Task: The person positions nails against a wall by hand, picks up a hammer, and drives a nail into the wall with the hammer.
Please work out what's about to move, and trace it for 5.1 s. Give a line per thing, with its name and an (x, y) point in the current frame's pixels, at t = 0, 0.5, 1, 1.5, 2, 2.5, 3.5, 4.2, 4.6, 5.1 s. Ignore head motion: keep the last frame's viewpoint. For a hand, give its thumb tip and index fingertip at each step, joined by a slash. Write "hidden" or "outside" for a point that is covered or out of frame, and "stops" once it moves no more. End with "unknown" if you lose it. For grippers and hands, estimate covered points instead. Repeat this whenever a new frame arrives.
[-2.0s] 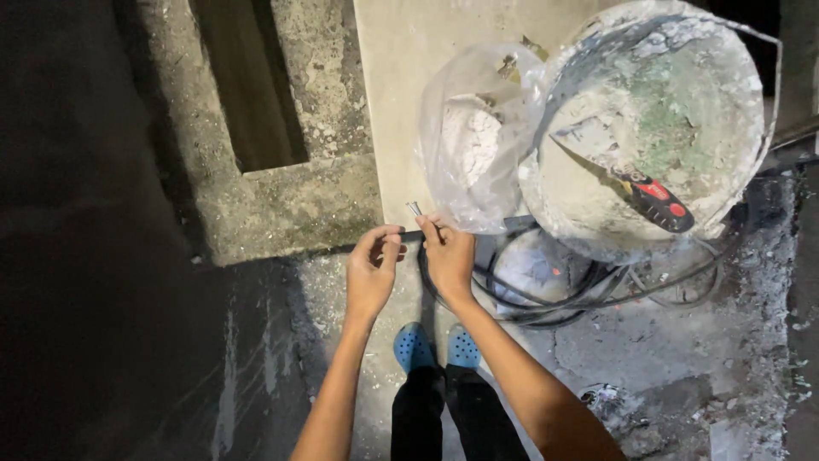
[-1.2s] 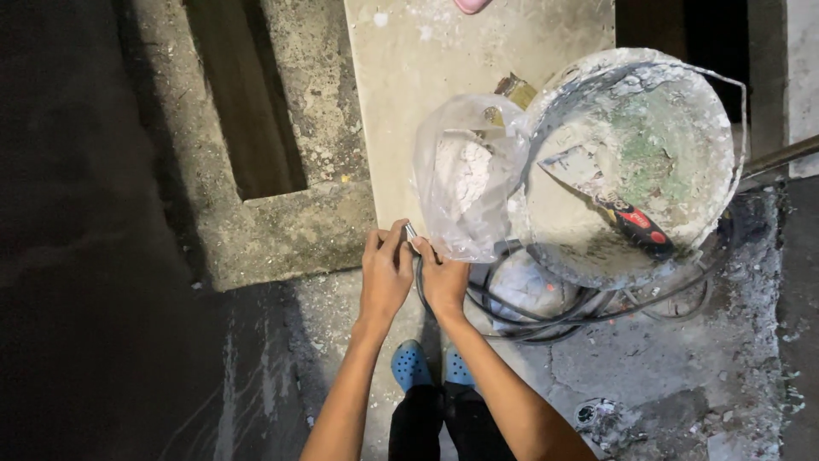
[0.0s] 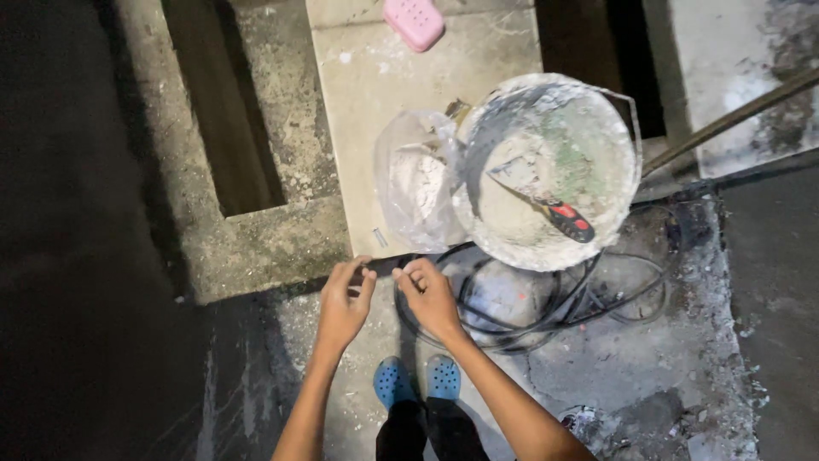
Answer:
left hand: (373, 275)/(369, 260) (372, 311)/(370, 278) unknown
right hand: (397, 275)/(405, 278) (425, 331)/(430, 320) unknown

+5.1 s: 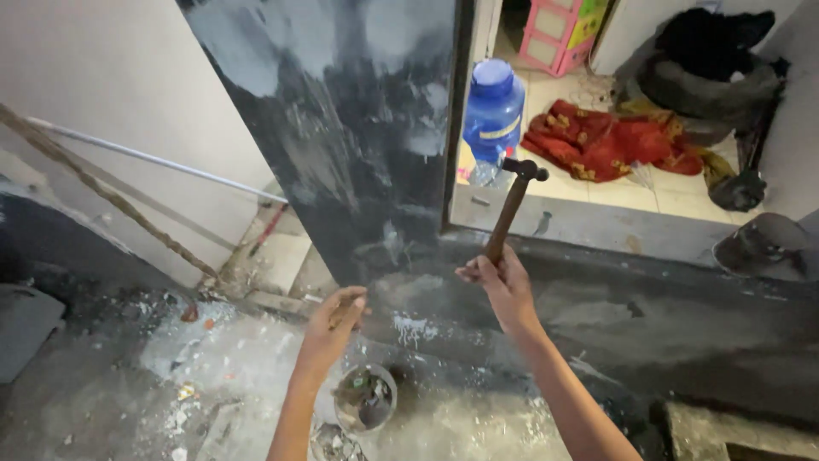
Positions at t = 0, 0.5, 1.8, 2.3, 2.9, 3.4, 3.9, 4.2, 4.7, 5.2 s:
hammer with wooden handle: (511, 207) (399, 197) outside outside outside outside outside outside outside outside
left hand: (361, 301)/(365, 290) (256, 283)/(266, 272) outside outside outside outside outside outside outside outside
right hand: (482, 258)/(480, 251) (414, 227)/(410, 215) outside outside outside outside outside outside outside outside

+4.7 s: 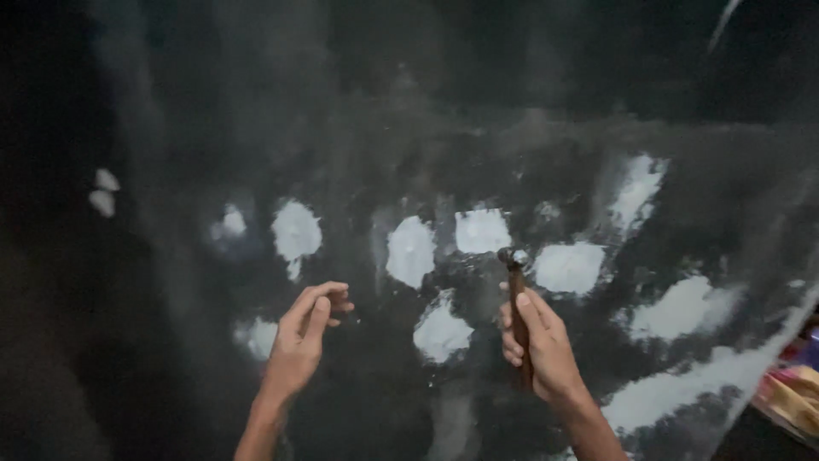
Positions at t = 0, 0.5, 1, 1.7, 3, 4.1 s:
hammer with wooden handle: (518, 302) (591, 258) (624, 256) (651, 245) (593, 103) (601, 105)
left hand: (325, 298)/(344, 289) (400, 234)/(416, 227) (453, 214)/(462, 207) (478, 206)/(471, 182) (511, 150)/(509, 112) (517, 154)/(517, 116)
right hand: (523, 298)/(501, 289) (587, 263)/(580, 249) (607, 259)/(625, 252) (637, 251)/(630, 243) (587, 114)/(598, 110) (595, 118)/(607, 116)

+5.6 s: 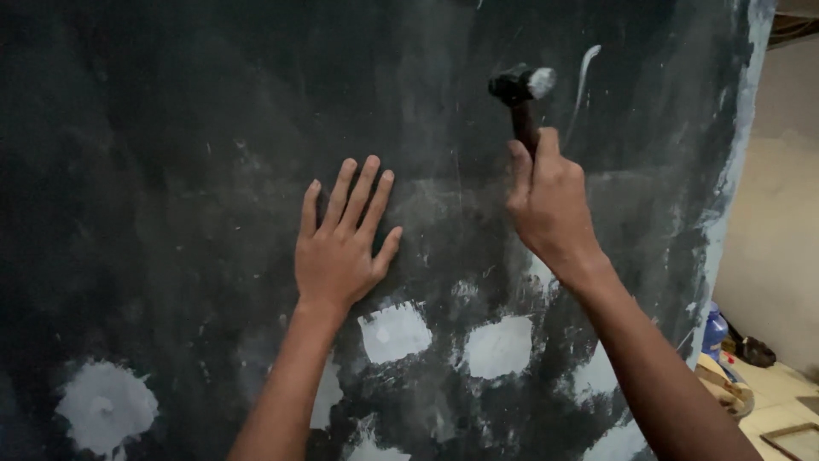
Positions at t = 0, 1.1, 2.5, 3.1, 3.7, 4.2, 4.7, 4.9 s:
hammer with wooden handle: (525, 129) (524, 125) (528, 122) (534, 101) (504, 118) (561, 90) (501, 135) (572, 96)
right hand: (517, 148)/(525, 152) (513, 136)/(528, 134) (517, 134)/(534, 117) (526, 121)/(542, 115) (505, 134)/(527, 138) (541, 118)/(569, 106) (498, 152)/(520, 154) (550, 110)/(561, 109)

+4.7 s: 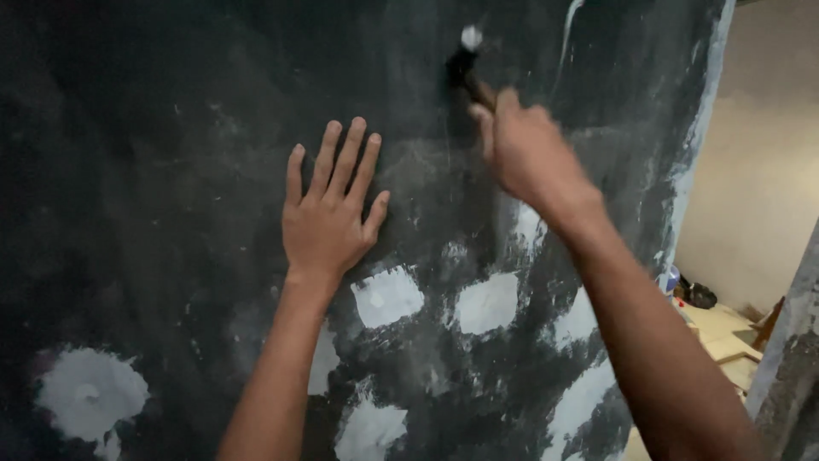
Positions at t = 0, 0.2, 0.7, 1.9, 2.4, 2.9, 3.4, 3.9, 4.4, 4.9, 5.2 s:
hammer with wooden handle: (482, 92) (558, 46) (483, 90) (539, 30) (479, 107) (492, 60) (517, 74) (476, 85) (535, 50) (471, 95) (474, 98)
right hand: (481, 110)/(502, 112) (538, 61)/(545, 61) (485, 106)/(506, 111) (528, 61)/(546, 61) (470, 113)/(494, 103) (488, 84)/(517, 76) (494, 97)/(522, 56) (476, 104)/(496, 103) (517, 76)/(533, 70) (466, 107)/(488, 108) (467, 107)/(495, 95)

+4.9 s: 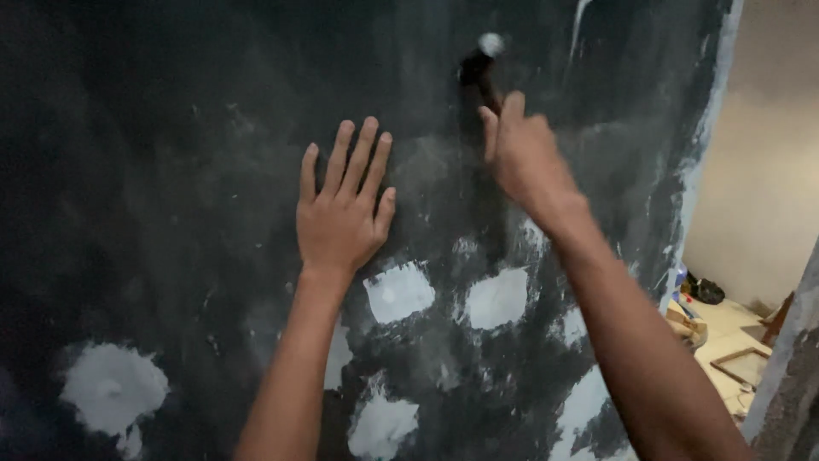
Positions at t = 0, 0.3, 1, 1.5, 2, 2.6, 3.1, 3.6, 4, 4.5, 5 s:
hammer with wooden handle: (490, 97) (493, 100) (503, 105) (504, 63) (556, 59) (548, 30) (496, 87) (508, 60) (520, 56) (507, 84) (501, 65)
right hand: (485, 109)/(508, 110) (487, 109)/(515, 97) (494, 114)/(518, 108) (502, 88)/(527, 86) (533, 82)/(551, 76) (537, 60)/(558, 52) (484, 95)/(524, 66) (505, 83)/(532, 78) (515, 82)/(549, 59) (495, 94)/(526, 64) (508, 84)/(532, 85)

